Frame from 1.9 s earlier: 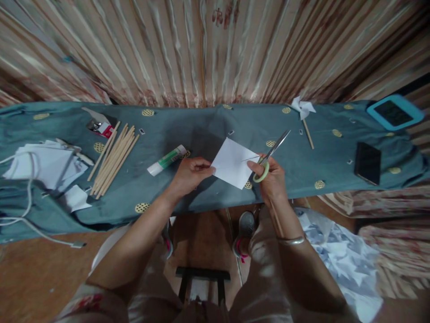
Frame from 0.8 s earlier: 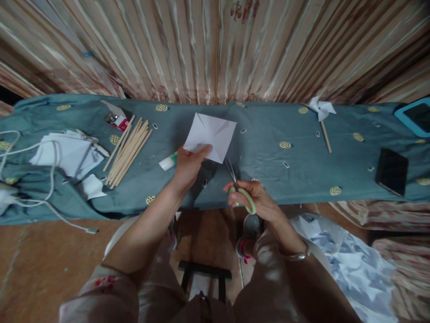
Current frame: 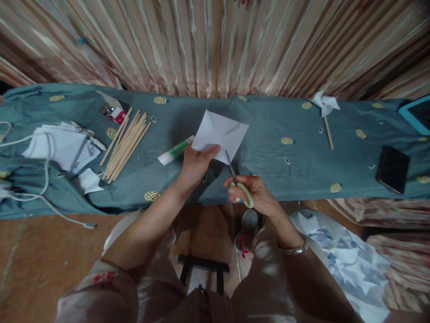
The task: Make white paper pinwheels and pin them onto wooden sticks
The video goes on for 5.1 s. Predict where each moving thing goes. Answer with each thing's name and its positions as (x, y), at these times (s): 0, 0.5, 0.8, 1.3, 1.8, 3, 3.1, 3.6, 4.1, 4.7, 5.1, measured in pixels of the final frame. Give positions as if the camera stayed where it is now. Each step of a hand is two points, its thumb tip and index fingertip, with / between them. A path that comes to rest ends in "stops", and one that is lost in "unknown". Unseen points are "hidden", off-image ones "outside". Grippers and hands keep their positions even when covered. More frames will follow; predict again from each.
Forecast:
white paper square with diagonal slits: (220, 136) (219, 136) (219, 135) (221, 138) (223, 139) (224, 142) (224, 142) (222, 141) (219, 139) (221, 157) (220, 161)
green-handled scissors: (235, 180) (235, 180) (234, 179) (235, 180) (235, 179) (236, 178) (236, 179) (236, 178) (235, 180) (261, 164) (260, 158)
left hand: (221, 147)/(218, 144) (221, 146)/(218, 145) (220, 146)/(217, 144) (222, 148)/(218, 145) (225, 150)/(220, 145) (226, 152)/(221, 147) (225, 152)/(221, 147) (224, 152)/(221, 149) (221, 148)/(217, 145) (221, 165)/(218, 159) (217, 169)/(213, 145)
right hand: (226, 190)/(226, 189) (224, 192)/(226, 189) (224, 190)/(226, 189) (224, 190)/(227, 188) (223, 189)/(227, 187) (223, 189)/(228, 190) (223, 188)/(228, 189) (222, 189)/(228, 189) (224, 194)/(228, 188) (263, 175)/(269, 163) (263, 168)/(270, 154)

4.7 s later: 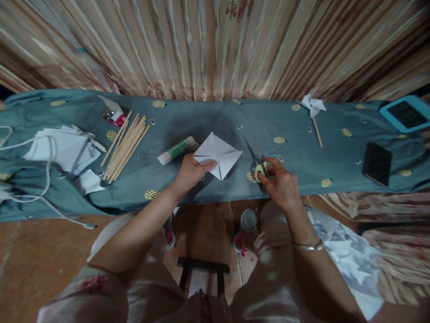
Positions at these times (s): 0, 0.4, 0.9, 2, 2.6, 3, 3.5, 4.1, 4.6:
white paper square with diagonal slits: (218, 155) (217, 160) (211, 159) (208, 160) (209, 161) (213, 160) stops
green and white glue stick: (178, 150) (178, 150) (178, 150) (178, 150) (179, 151) (198, 151) (241, 150) (239, 147) (239, 147)
white glue stick cap: (163, 159) (163, 159) (163, 159) (163, 159) (165, 160) (180, 162) (181, 153) (178, 148) (172, 158)
left hand: (218, 163)/(215, 157) (214, 167)/(210, 145) (217, 179)/(219, 161) (216, 195)/(219, 175) (175, 160)/(170, 150) (194, 162)/(193, 162) (195, 156)/(190, 150) (180, 154)/(184, 137) (216, 176)/(219, 164)
right hand: (258, 173)/(263, 160) (258, 166)/(264, 152) (224, 170)/(219, 157) (216, 163)/(207, 151) (218, 151)/(212, 143) (204, 159)/(202, 156) (244, 141)/(236, 149) (233, 150)/(234, 151) (225, 151)/(231, 151)

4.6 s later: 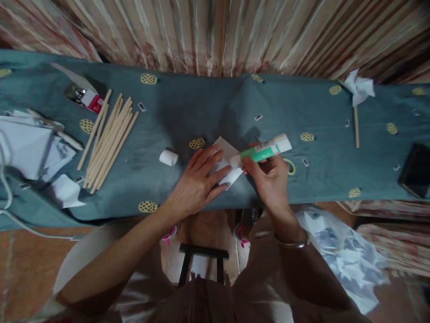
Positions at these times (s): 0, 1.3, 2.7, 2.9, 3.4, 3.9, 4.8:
green and white glue stick: (261, 153) (246, 152) (239, 153) (238, 154) (240, 155) (243, 157) (249, 153)
right hand: (242, 158)/(248, 156) (225, 163)/(234, 159) (221, 166)/(229, 159) (221, 167)/(228, 161) (223, 169)/(229, 161) (225, 170)/(230, 156) (228, 166)/(235, 158)

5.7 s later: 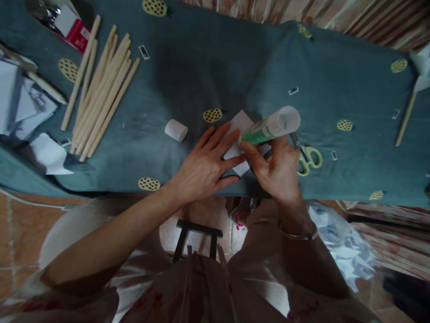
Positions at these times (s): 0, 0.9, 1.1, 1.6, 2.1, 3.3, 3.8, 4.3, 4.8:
green and white glue stick: (269, 129) (264, 134) (267, 135) (272, 136) (272, 133) (279, 131) (257, 141) (252, 140) (245, 146)
white glue stick cap: (176, 130) (176, 130) (176, 130) (176, 130) (176, 130) (173, 131) (205, 146) (207, 144) (210, 149)
right hand: (243, 144)/(250, 137) (242, 150)/(250, 146) (243, 151)/(250, 142) (246, 151)/(253, 137) (245, 149)/(254, 136) (280, 132)/(276, 138) (265, 144)/(263, 145) (263, 144)/(258, 144) (252, 148)/(246, 147)

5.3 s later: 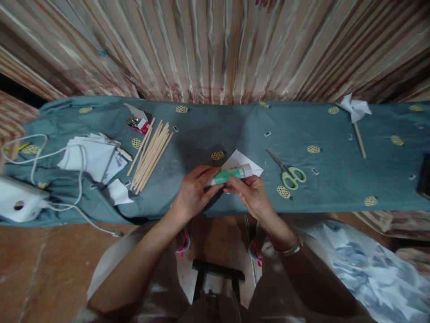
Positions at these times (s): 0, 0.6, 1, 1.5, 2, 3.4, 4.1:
green and white glue stick: (229, 175) (176, 154) stops
white glue stick cap: (210, 180) (162, 165) stops
left hand: (221, 183)/(221, 170) (207, 179)/(208, 166) (237, 189)/(240, 183) (238, 186)/(239, 184) (240, 192)/(246, 185) (239, 188)/(243, 185) (238, 188)/(243, 185)
right hand: (230, 178)/(228, 176) (260, 180)/(254, 173) (256, 188)/(246, 178) (251, 190)/(247, 180) (248, 185)/(243, 186) (251, 183)/(243, 180) (251, 185)/(239, 180)

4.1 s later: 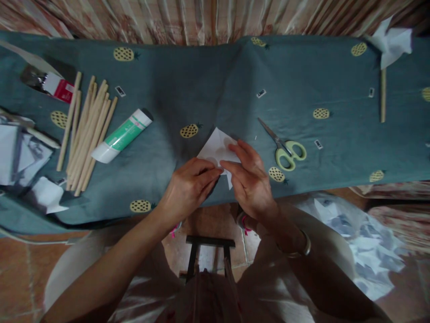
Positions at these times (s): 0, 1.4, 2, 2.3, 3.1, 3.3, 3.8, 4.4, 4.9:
white paper square with diagonal slits: (220, 155) (216, 155) (214, 155) (214, 154) (214, 154) (214, 154) (213, 153) (212, 152) (215, 155)
left hand: (217, 178)/(223, 173) (218, 178)/(223, 165) (204, 164)/(204, 163) (206, 161)/(204, 163) (206, 160)/(202, 164) (206, 160)/(202, 164) (205, 160)/(203, 161) (219, 179)/(218, 177) (214, 180)/(214, 180)
right hand: (234, 171)/(218, 166) (245, 171)/(236, 160) (235, 173)/(224, 163) (230, 174)/(220, 164) (227, 172)/(212, 161) (224, 170)/(209, 159) (225, 170)/(207, 160) (230, 166)/(216, 155) (236, 180)/(227, 162)

